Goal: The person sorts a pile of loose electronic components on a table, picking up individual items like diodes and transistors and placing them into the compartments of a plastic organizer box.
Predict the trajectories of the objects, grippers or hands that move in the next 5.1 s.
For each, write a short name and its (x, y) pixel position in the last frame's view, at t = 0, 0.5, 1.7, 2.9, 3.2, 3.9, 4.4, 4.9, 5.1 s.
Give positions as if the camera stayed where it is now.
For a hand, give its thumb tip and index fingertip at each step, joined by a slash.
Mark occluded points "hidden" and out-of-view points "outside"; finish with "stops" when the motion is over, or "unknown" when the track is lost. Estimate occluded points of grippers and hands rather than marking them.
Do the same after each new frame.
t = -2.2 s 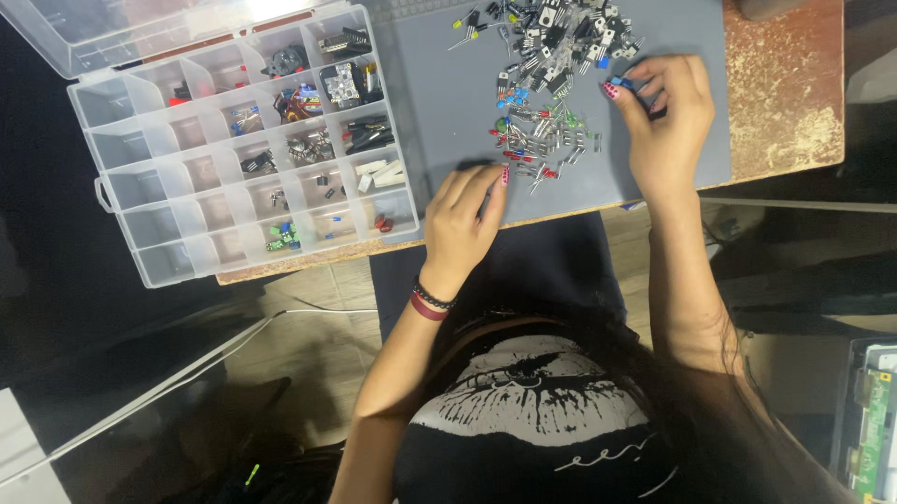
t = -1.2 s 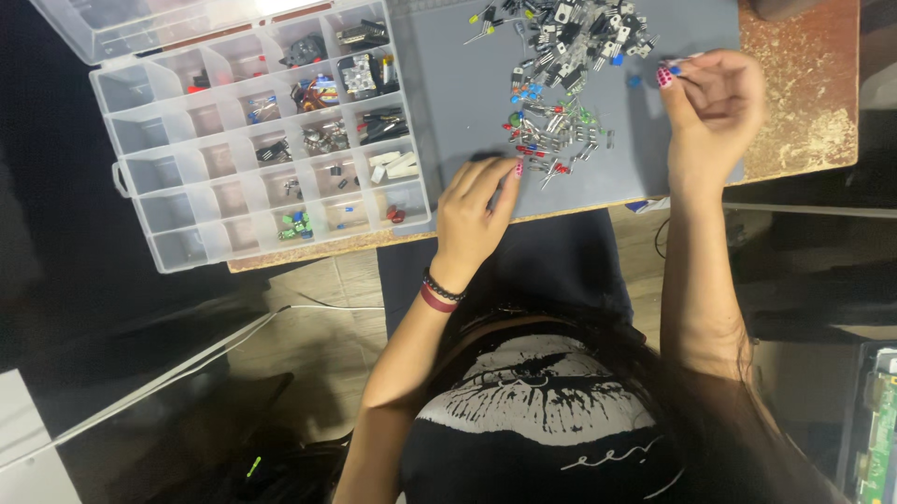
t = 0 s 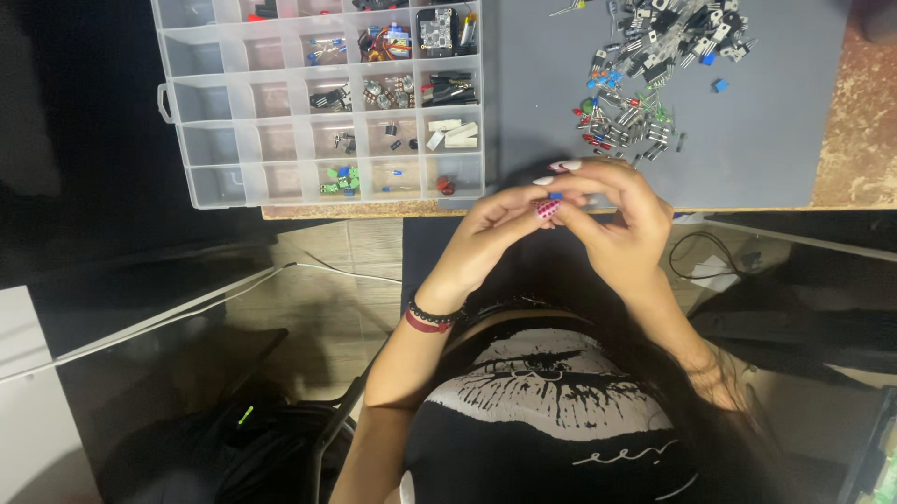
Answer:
blue terminal block: (555, 197) (546, 212) hidden (316, 173) (324, 171) stops
blue terminal block: (719, 85) (719, 85) (719, 85) (719, 85) (719, 85) hidden hidden (653, 122) (579, 152)
left hand: (551, 212)/(562, 191) (573, 221)/(578, 210) (473, 243)/(469, 216) (324, 183)/(305, 168) (314, 179)/(294, 162) (383, 177)/(377, 161) (425, 181)/(428, 162) (499, 171)/(509, 154) (566, 173)/(578, 135)
right hand: (546, 199)/(572, 169) (536, 216)/(560, 169) (457, 240)/(449, 212) (534, 193)/(540, 173) (554, 189)/(559, 174) (736, 78)/(770, 71) (723, 80)/(731, 79) (670, 114)/(664, 134) (597, 146)/(589, 160)

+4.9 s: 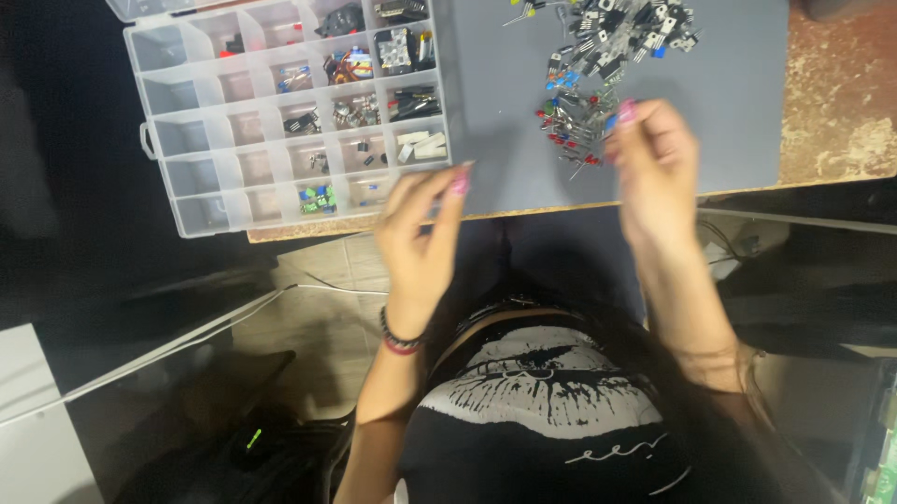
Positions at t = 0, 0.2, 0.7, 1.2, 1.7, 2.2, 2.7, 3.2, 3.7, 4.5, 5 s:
blue terminal block: (611, 123) (540, 159) (509, 192) (508, 201) (507, 210) (535, 179) (519, 194) (503, 207) (489, 220) hidden hidden
left hand: (459, 183)/(466, 167) (522, 180)/(526, 144) (508, 192)/(520, 171) (501, 198)/(500, 183) (503, 211)/(511, 188) (488, 197)/(503, 161) (522, 202)/(522, 183) (507, 214)/(508, 200) (492, 216)/(502, 198) (271, 214)/(268, 210) (301, 202)/(298, 199)
right hand: (625, 115)/(621, 134) (556, 151)/(550, 165) (532, 178)/(512, 187) (497, 209)/(506, 175) (506, 205)/(504, 193) (545, 179)/(528, 179) (539, 191)/(512, 211) (502, 220)/(507, 194) (500, 221)/(500, 209) (514, 203)/(512, 190) (528, 182)/(533, 163)

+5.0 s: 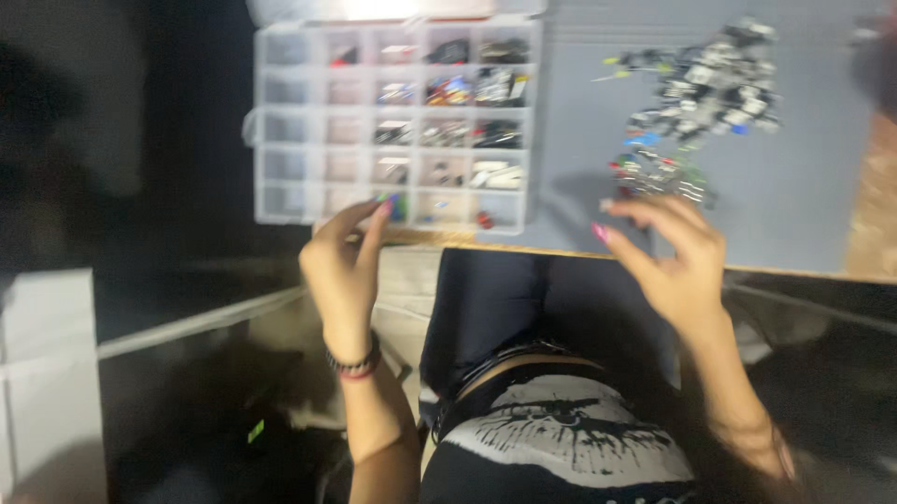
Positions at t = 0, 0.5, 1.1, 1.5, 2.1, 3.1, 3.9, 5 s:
left hand: (385, 211)/(381, 208) (556, 282)/(558, 281) (537, 282)/(536, 284) (538, 277)/(535, 280) (537, 251)/(548, 252) (598, 230)/(608, 247) (590, 229)/(604, 238) (596, 233)/(591, 251)
right hand: (602, 230)/(611, 214) (624, 98)/(635, 73) (614, 79)/(623, 59) (607, 74)/(621, 69) (642, 117)/(646, 133) (615, 223)/(615, 243) (605, 227)/(594, 242) (602, 251)/(600, 243)

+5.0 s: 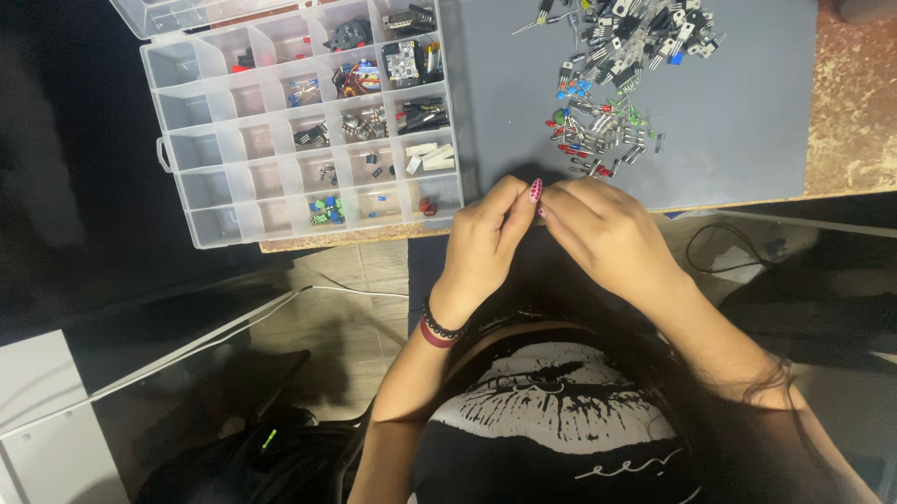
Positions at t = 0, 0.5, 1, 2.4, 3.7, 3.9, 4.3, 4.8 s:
yellow LED: hidden hidden hidden hidden (233, 77) (239, 89) (256, 103) (256, 103)
left hand: (533, 193)/(533, 211) (518, 191)/(525, 217) (513, 196)/(531, 215) (442, 242)/(436, 231) (213, 94)/(214, 83) (216, 98)/(223, 104) (222, 103)/(237, 98) (212, 153)/(209, 152)
right hand: (544, 210)/(542, 201) (546, 206)/(533, 199) (549, 201)/(539, 198) (472, 217)/(472, 236) (423, 290)/(422, 288) (427, 294)/(427, 288) (439, 298)/(437, 289) (446, 294)/(443, 286)

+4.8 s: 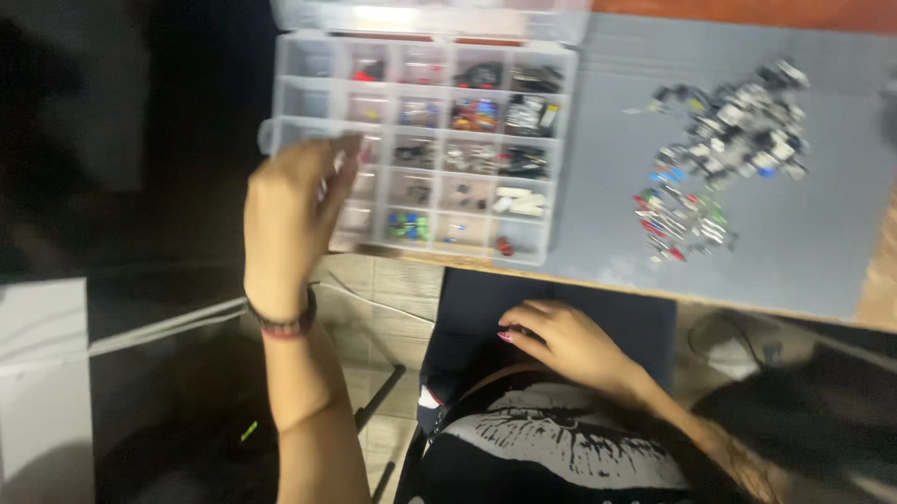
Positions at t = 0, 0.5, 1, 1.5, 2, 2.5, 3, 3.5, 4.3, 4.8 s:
small green LED: hidden hidden hidden (730, 211) (754, 202) (771, 192) (758, 194) (783, 185) (665, 207) (667, 216)
left hand: (359, 162)/(355, 160) (668, 323)/(679, 304) (652, 219)/(657, 214) (654, 217)/(658, 219) (652, 218)/(657, 222) (653, 220)/(656, 222) (652, 220)/(655, 222) (650, 219)/(653, 223) (648, 224)/(664, 219) (648, 235)/(662, 226)
right hand: (508, 335)/(504, 326) (743, 242)/(754, 241) (732, 236)/(756, 209) (730, 216)/(740, 215) (759, 208)/(761, 214) (779, 201)/(793, 194) (770, 198)/(796, 190) (787, 192)/(811, 181) (665, 211)/(687, 189) (687, 209)/(681, 203)

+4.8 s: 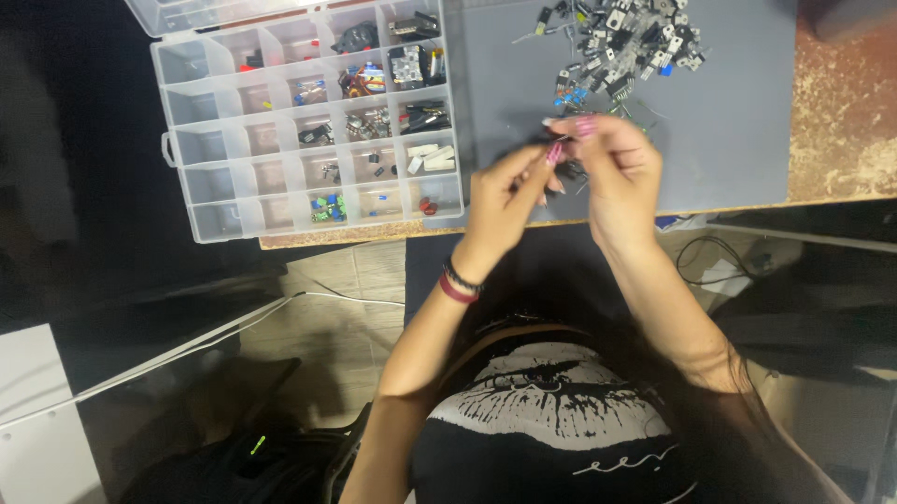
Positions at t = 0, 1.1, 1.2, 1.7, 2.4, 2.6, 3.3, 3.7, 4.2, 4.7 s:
small green LED: (563, 139) (508, 150) (510, 153) hidden hidden hidden hidden hidden hidden hidden
left hand: (549, 163)/(560, 151) (479, 175)/(480, 161) (485, 180)/(486, 167) (463, 183)/(470, 178) (490, 181)/(501, 205) (479, 188)/(487, 211) (354, 214)/(355, 209) (187, 177)/(199, 163) (237, 146)/(240, 138) (201, 141)/(193, 124)
right hand: (580, 127)/(574, 122) (532, 158)/(516, 167) (535, 159)/(515, 170) (521, 163)/(504, 176) (521, 165)/(510, 194) (496, 175)/(495, 202) (502, 185)/(499, 207) (545, 188)/(554, 223) (544, 188)/(546, 221) (563, 182)/(557, 214)

